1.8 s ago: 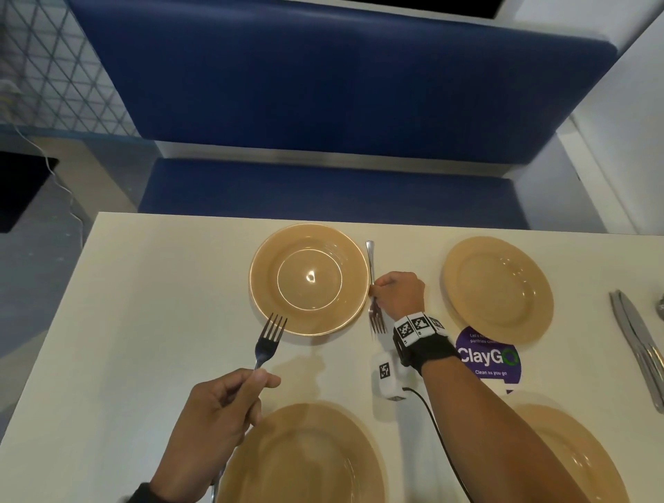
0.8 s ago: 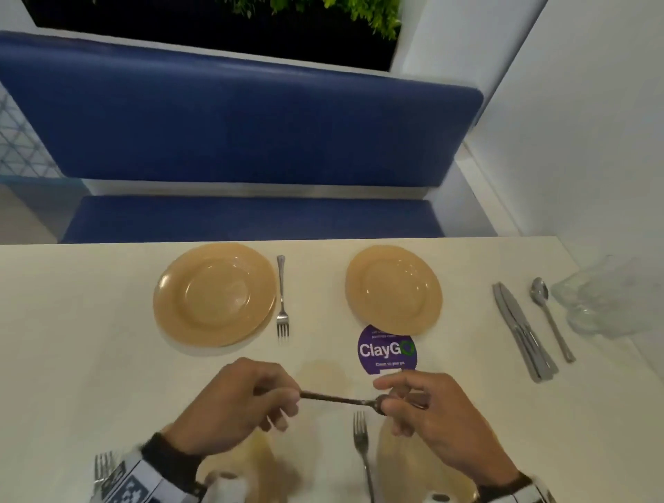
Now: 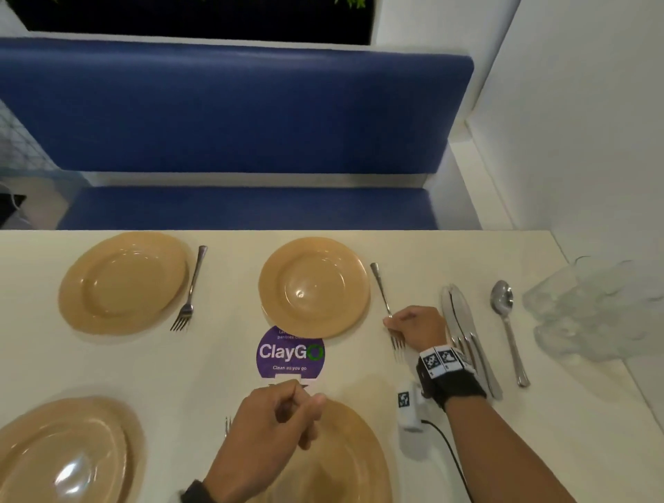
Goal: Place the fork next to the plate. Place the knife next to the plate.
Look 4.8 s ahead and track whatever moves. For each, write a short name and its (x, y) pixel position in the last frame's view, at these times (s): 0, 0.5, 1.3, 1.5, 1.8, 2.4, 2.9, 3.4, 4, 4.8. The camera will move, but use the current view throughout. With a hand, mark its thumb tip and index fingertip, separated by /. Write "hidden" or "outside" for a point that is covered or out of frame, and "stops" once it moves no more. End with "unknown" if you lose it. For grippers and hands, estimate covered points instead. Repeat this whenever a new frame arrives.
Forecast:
silver fork: (387, 306) (376, 292) stops
bunch of table knives: (468, 339) (468, 339) (468, 339) (468, 339) (468, 339) (462, 336) (456, 342) (378, 406) (348, 421) (266, 402)
left hand: (324, 392)/(312, 422) (294, 393)/(287, 417) (301, 397)/(297, 413) (304, 399)/(293, 423) (298, 402)/(290, 426) (363, 431)/(351, 449) (376, 493)/outside (354, 420)/(370, 431) (344, 405)/(371, 409) (275, 382)/(286, 393)
right hand: (384, 321)/(392, 326) (373, 292)/(375, 298) (371, 290)/(376, 296) (370, 291)/(376, 295) (372, 284)/(377, 295) (456, 375)/(471, 366) (455, 360)/(468, 360) (365, 409)/(365, 422) (351, 407)/(346, 444) (417, 498)/(440, 501)

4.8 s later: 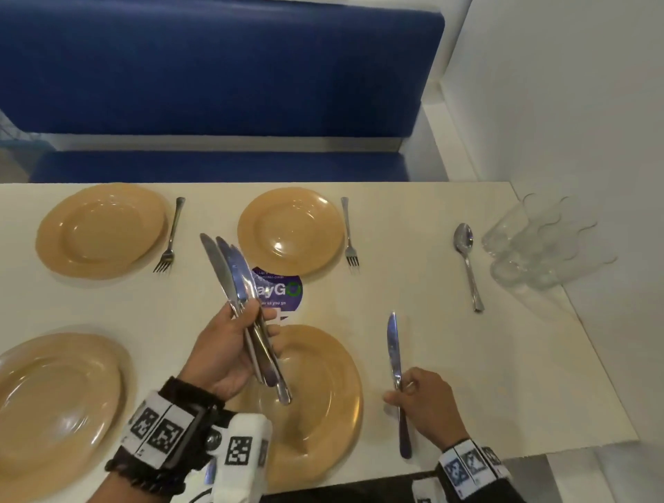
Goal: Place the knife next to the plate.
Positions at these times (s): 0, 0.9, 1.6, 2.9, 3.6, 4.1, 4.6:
bunch of table knives: (247, 316) (239, 341) (229, 343) outside outside outside outside
silver table knife: (398, 384) (367, 399) (377, 382) stops
silver table knife: hidden hidden hidden (155, 425) (159, 415) (163, 412) (168, 394)
left hand: (255, 298)/(265, 307) (247, 323)/(254, 327) (240, 327)/(248, 327) outside outside outside outside
right hand: (383, 397)/(402, 397) (360, 415)/(366, 384) (376, 411)/(388, 383) (122, 432)/(119, 441) (126, 429)/(143, 399) (127, 425)/(151, 393) (28, 364)/(45, 354)

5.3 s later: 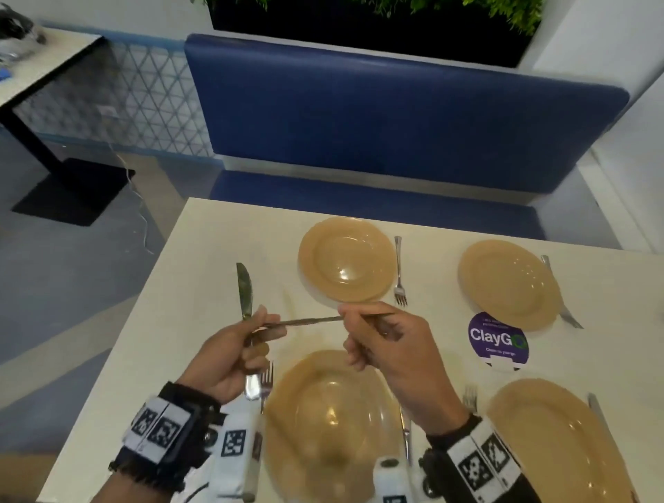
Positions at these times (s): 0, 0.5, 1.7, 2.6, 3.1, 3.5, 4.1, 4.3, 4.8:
silver table knife: (311, 320) (279, 279) (293, 258) stops
silver table knife: (248, 327) (250, 236) (292, 215) (271, 214) (407, 289) (455, 299) (452, 281) stops
left hand: (268, 312)/(279, 323) (269, 245)/(266, 247) (303, 230)/(295, 222) (271, 204)/(287, 220) (380, 277)/(352, 304) (451, 255)/(441, 259) (455, 266)/(438, 249) (454, 264)/(438, 247) (459, 263)/(440, 247)
right hand: (350, 321)/(342, 314) (290, 311)/(296, 300) (281, 288)/(291, 285) (310, 240)/(314, 244) (479, 273)/(443, 288) (469, 336)/(463, 330) (448, 309)/(453, 306) (451, 316)/(456, 316) (454, 311)/(464, 310)

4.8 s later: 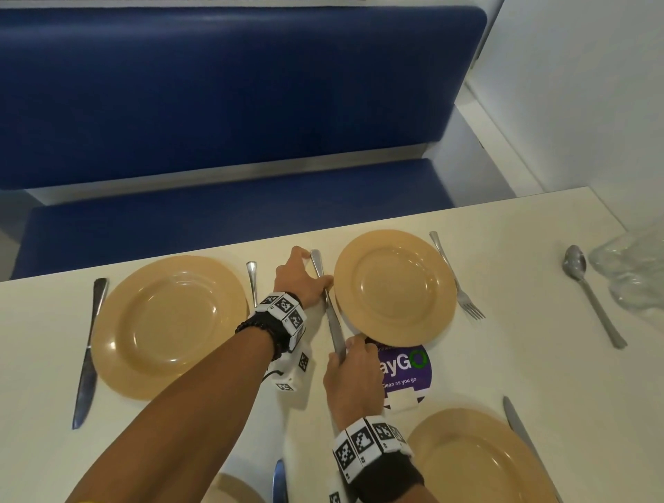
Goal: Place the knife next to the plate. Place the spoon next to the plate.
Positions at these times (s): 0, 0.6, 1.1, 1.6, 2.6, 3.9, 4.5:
silver table knife: (532, 448) (532, 448) (532, 448) (532, 448) (532, 448) (549, 484) (551, 484)
stack of silver spoons: (592, 295) (592, 295) (600, 294) (569, 284) (515, 495) outside outside
left hand: (335, 275)/(310, 258) (301, 268)/(293, 259) (500, 376)/(468, 410) outside (532, 462)/(559, 489) outside outside
right hand: (335, 347)/(351, 338) (343, 357)/(358, 343) (591, 335)/(594, 337) (587, 308)/(592, 303) (607, 493)/(603, 489) (557, 502)/(569, 500) (550, 477)/(556, 470)

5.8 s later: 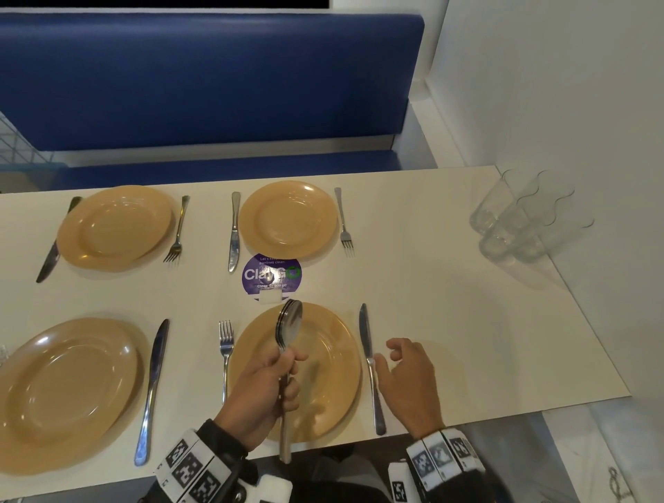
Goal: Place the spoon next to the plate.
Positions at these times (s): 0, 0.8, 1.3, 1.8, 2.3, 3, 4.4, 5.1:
stack of silver spoons: (285, 379) (386, 371) (282, 344) (270, 355) (272, 355) (262, 363) outside outside
silver spoon: hidden hidden (407, 362) (397, 369) (391, 366) (394, 355) stops
silver spoon: hidden hidden hidden hidden hidden hidden (178, 388) (184, 360)
left hand: (290, 350)/(306, 358) (399, 357)/(405, 357) (292, 331)/(300, 327) (277, 342)/(288, 337) (277, 342)/(286, 336) (270, 348)/(281, 350) outside outside
right hand: (376, 352)/(384, 341) (395, 323)/(399, 344) (394, 340)/(406, 347) (392, 365)/(396, 366) (386, 363)/(388, 367) (338, 336)/(338, 340) (170, 383)/(171, 385) (111, 343)/(119, 351)

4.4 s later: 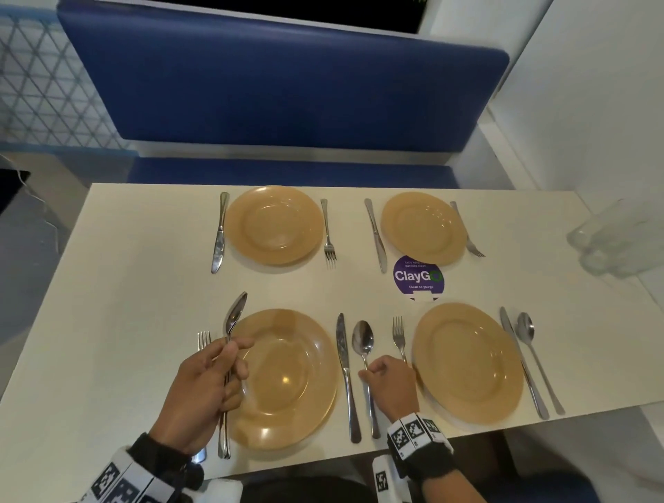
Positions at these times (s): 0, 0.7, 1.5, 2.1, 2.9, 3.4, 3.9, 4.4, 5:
stack of silver spoons: (227, 371) (256, 375) hidden hidden hidden hidden hidden hidden hidden
silver spoon: (367, 375) (365, 351) (365, 351) (365, 351) (365, 351) (365, 351) (365, 351) (365, 351) hidden
silver spoon: hidden hidden (182, 301) (185, 238) (198, 229) stops
silver spoon: hidden hidden (110, 287) (150, 228) (187, 206) (183, 204) (202, 239) (347, 276) (362, 238)
left hand: (234, 342)/(252, 346) (256, 349)/(278, 353) (128, 258)/(138, 275) (171, 228)/(168, 235) (208, 210)/(198, 218) (206, 205)/(194, 218) (218, 239)/(220, 251) (331, 262)/(330, 268) (349, 222)/(344, 228)
right hand: (362, 371)/(367, 372) (361, 332)/(368, 339) (214, 316)/(213, 316) (181, 277)/(170, 281) (185, 259)/(176, 262) (185, 263)/(180, 265) (237, 218)/(219, 255) (369, 293)/(371, 298) (358, 261)/(355, 261)

